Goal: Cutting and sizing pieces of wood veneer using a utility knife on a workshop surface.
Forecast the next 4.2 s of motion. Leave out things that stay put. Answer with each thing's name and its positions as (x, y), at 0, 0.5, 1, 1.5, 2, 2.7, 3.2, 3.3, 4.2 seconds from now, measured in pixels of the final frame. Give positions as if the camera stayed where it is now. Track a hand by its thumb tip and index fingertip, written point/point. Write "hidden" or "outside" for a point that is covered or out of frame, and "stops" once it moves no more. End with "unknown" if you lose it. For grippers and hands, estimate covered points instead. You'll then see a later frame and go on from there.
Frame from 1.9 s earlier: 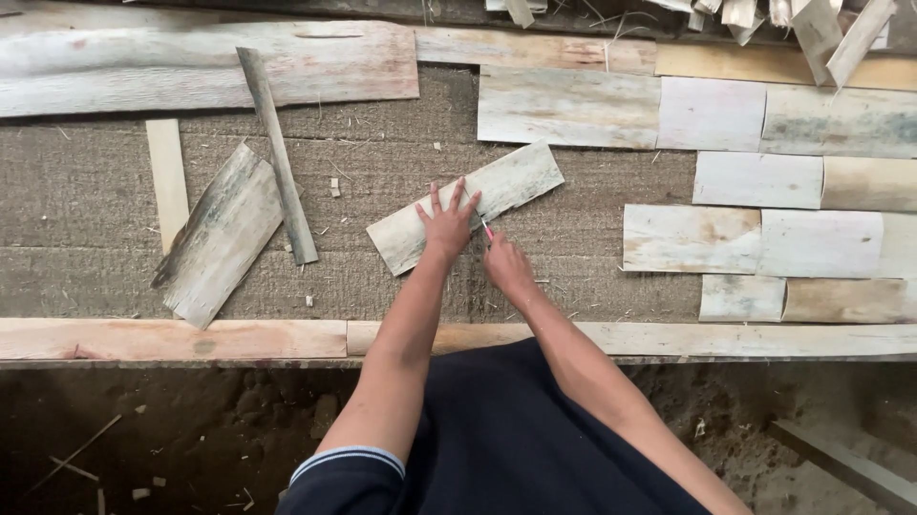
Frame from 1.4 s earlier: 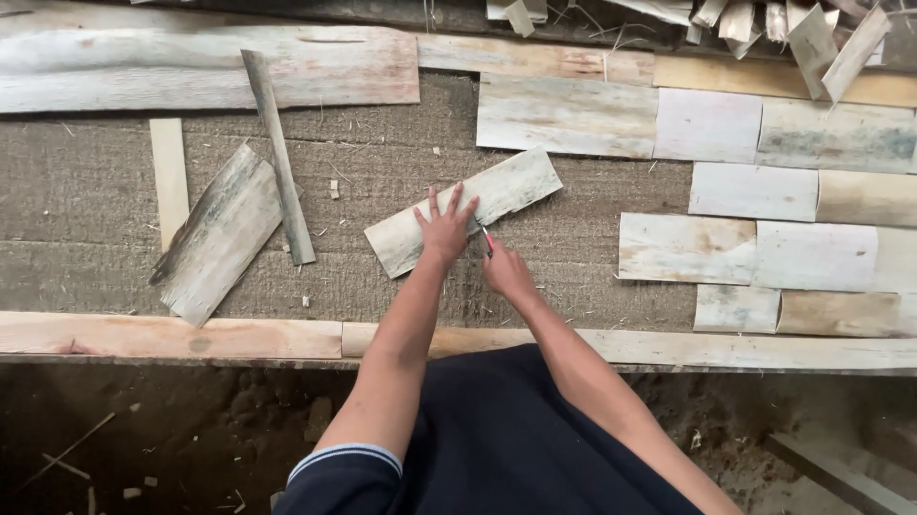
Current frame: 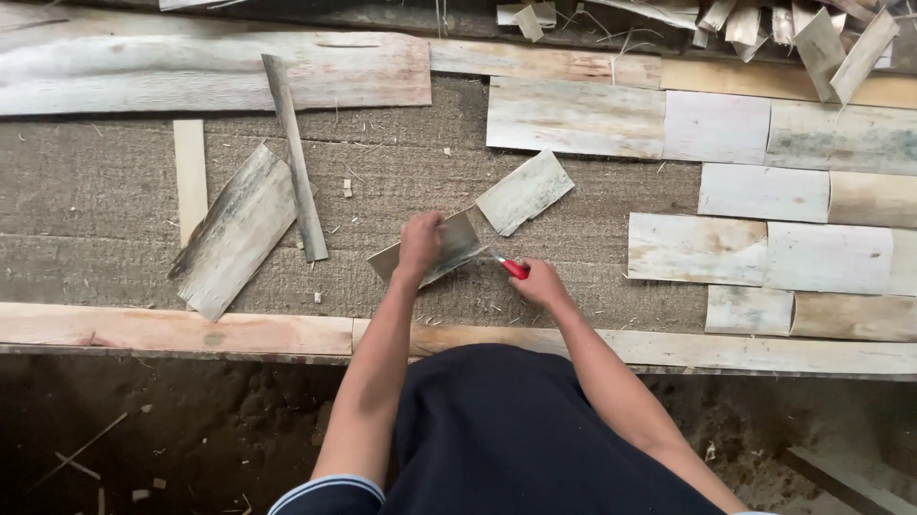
red utility knife: (513, 267) (508, 311) (508, 311) (508, 311) (508, 311) (498, 305) (506, 274) (501, 268) (444, 226)
short veneer piece with dark edge: (427, 250) (440, 242) (450, 255) (454, 255) (464, 284) (415, 263) (402, 256) stops
left hand: (447, 228)/(445, 227) (450, 218)/(458, 213) (459, 227)/(465, 226) (512, 298)/(507, 230) (492, 260)/(504, 243) (447, 238)/(454, 224) (435, 255)/(430, 221) (435, 258)/(431, 224) (428, 250)/(432, 222)
right hand: (508, 285)/(514, 276) (504, 245)/(504, 244) (518, 259)/(516, 260) (520, 254)/(515, 256) (515, 252)/(514, 250) (498, 315)/(512, 295) (497, 288)/(506, 279) (489, 283)/(498, 274) (436, 243)/(450, 237)

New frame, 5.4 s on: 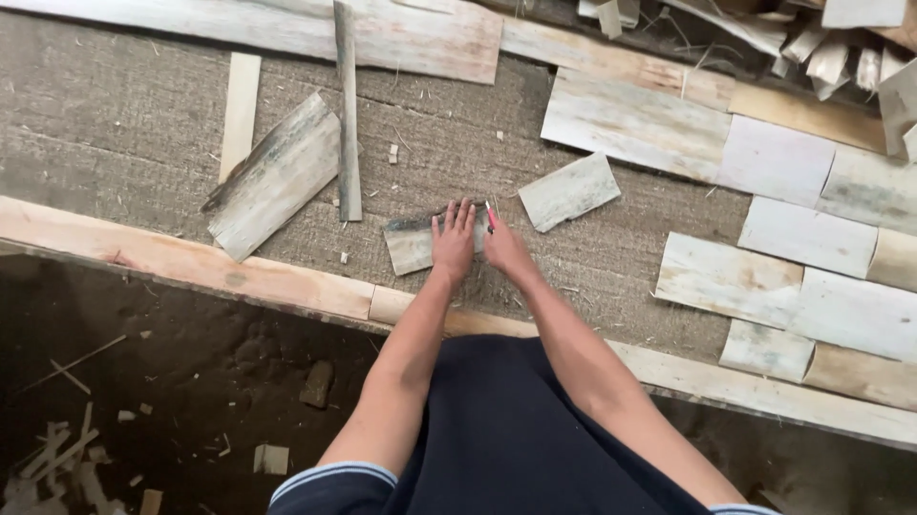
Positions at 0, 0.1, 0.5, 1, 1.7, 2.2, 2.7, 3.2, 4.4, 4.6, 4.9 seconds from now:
red utility knife: (491, 219) (490, 218) (493, 223) (521, 254) (526, 282) stops
short veneer piece with dark edge: (437, 239) (437, 238) (437, 237) (438, 237) (450, 238) (468, 247) (497, 279) (485, 281) (488, 282) (485, 288) (487, 292)
left hand: (464, 236)/(473, 208) (467, 235)/(474, 207) (464, 236)/(474, 207) (477, 261)/(475, 206) (482, 262)/(507, 221) (497, 276)/(529, 241) (527, 290)/(538, 249) (501, 237)/(525, 256) (501, 244)/(509, 242) stops
right hand: (485, 229)/(492, 230) (484, 233)/(495, 233) (480, 240)/(488, 240) (509, 261)/(515, 264) (525, 227)/(522, 225) (534, 237)/(528, 237) (546, 243)/(545, 247) (548, 246)/(547, 249) (522, 245)/(522, 246) (520, 239)/(518, 241) (521, 234)/(521, 237)

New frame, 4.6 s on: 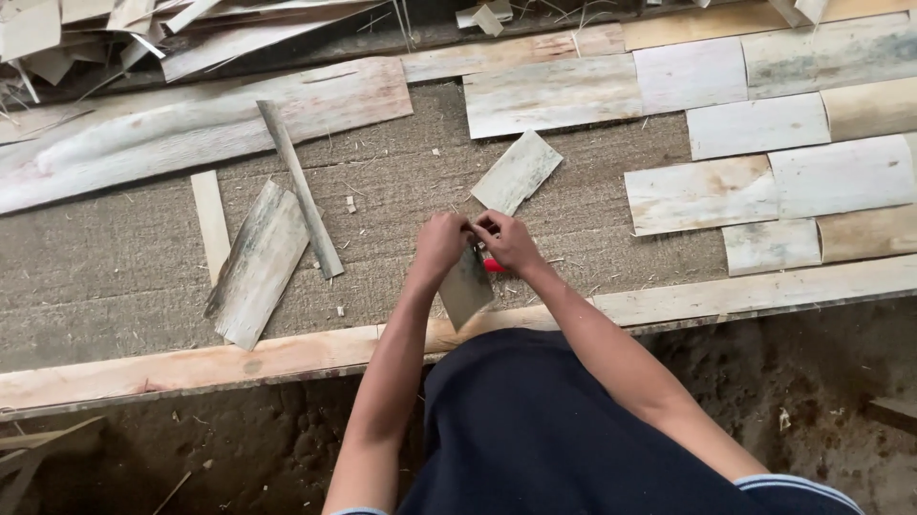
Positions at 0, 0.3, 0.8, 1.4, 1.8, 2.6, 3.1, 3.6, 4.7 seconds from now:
red utility knife: (494, 265) (494, 265) (494, 265) (494, 265) (494, 265) (501, 227) (435, 220) (435, 230) (466, 268)
short veneer piece with dark edge: (463, 282) (467, 286) (470, 286) (469, 291) (461, 259) (429, 244) stops
left hand: (469, 236)/(471, 235) (470, 235)/(470, 236) (464, 232)/(465, 233) (452, 235)/(456, 230) (435, 228)/(413, 196) (440, 247)/(428, 214) (444, 253)/(422, 214) (441, 252)/(421, 211) (437, 249)/(419, 209)
right hand: (470, 224)/(471, 228) (474, 222)/(476, 225) (479, 224)/(483, 229) (486, 218)/(488, 225) (468, 232)/(471, 231) (496, 250)/(510, 249) (433, 231)/(449, 242) (436, 240)/(450, 249) (468, 279)/(480, 287)

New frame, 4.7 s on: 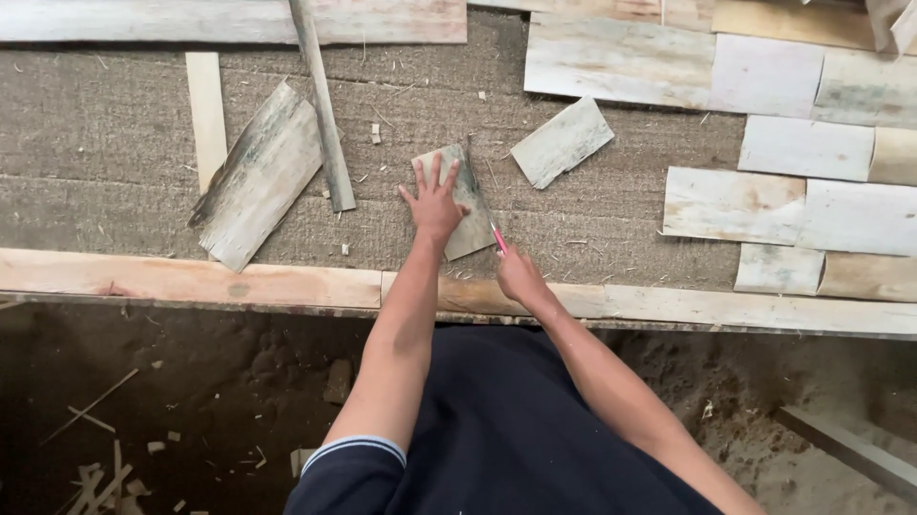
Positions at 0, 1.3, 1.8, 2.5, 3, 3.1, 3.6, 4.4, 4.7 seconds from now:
red utility knife: (500, 240) (517, 230) (535, 250) stops
short veneer piece with dark edge: (454, 202) (439, 194) (559, 242) (697, 303) (699, 324) (689, 329) (694, 326) (701, 271) (711, 271)
left hand: (468, 210)/(457, 163) (455, 248)/(462, 216) (500, 228)/(503, 212) (697, 288)/(694, 279) (691, 300)/(687, 296) (685, 303)/(678, 300) (690, 298)/(679, 300) (661, 256)/(647, 241) (682, 265)/(659, 248)
right hand: (501, 252)/(508, 262) (522, 243)/(533, 235) (625, 234)/(618, 249) (758, 299)/(753, 295) (761, 315)/(749, 312) (749, 325)/(739, 318) (749, 320)/(744, 315) (779, 278)/(779, 268) (778, 274)/(776, 265)

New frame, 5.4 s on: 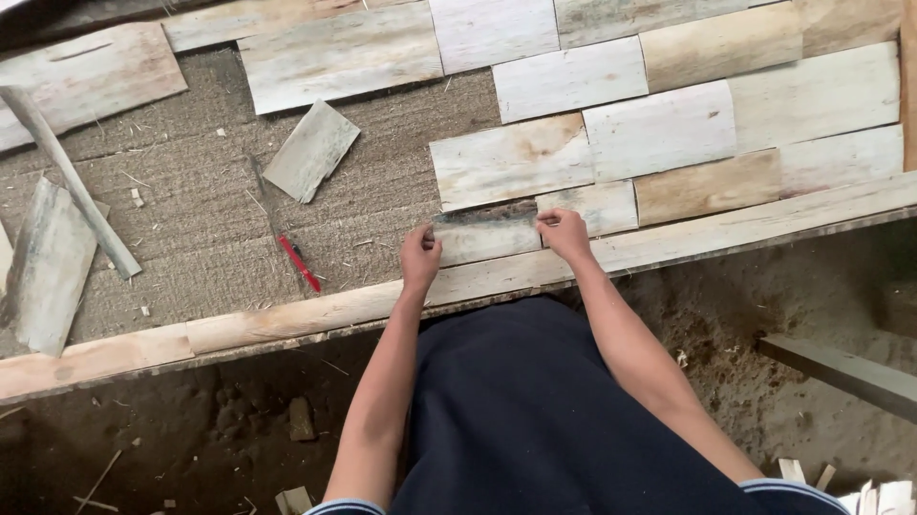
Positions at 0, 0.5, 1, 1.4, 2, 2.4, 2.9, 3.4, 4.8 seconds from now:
left hand: (439, 242)/(430, 227) (439, 243)/(433, 228) (441, 242)/(435, 228) (435, 229)/(432, 216) (454, 205)/(447, 173) (454, 207)/(445, 175) (431, 217)/(424, 207) (433, 234)/(429, 221) (396, 243)/(391, 228)
right hand: (537, 225)/(537, 217) (539, 225)/(540, 215) (536, 227)/(538, 217) (549, 212)/(549, 200) (563, 176)/(573, 145) (564, 179)/(574, 148) (541, 204)/(540, 201) (537, 214)/(537, 208) (534, 210)/(538, 203)

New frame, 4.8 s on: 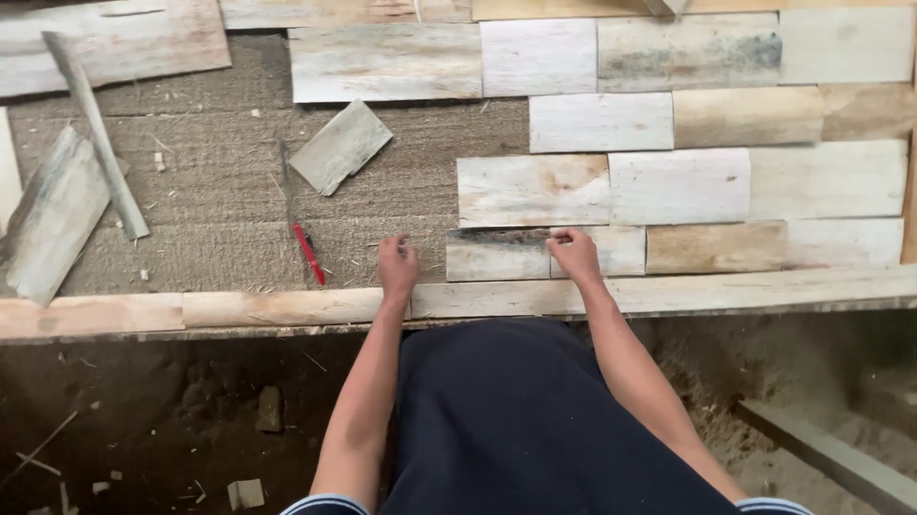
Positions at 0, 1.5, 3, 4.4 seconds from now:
notched veneer piece with blue-green stain: (341, 147) (397, 190) (480, 134) (200, 202)
left hand: (409, 251)/(407, 236) (360, 199)/(355, 204) (437, 136)/(426, 122) (134, 236)/(116, 235)
right hand: (549, 242)/(554, 235) (456, 191)/(444, 197) (518, 119)/(525, 113) (263, 260)/(279, 246)

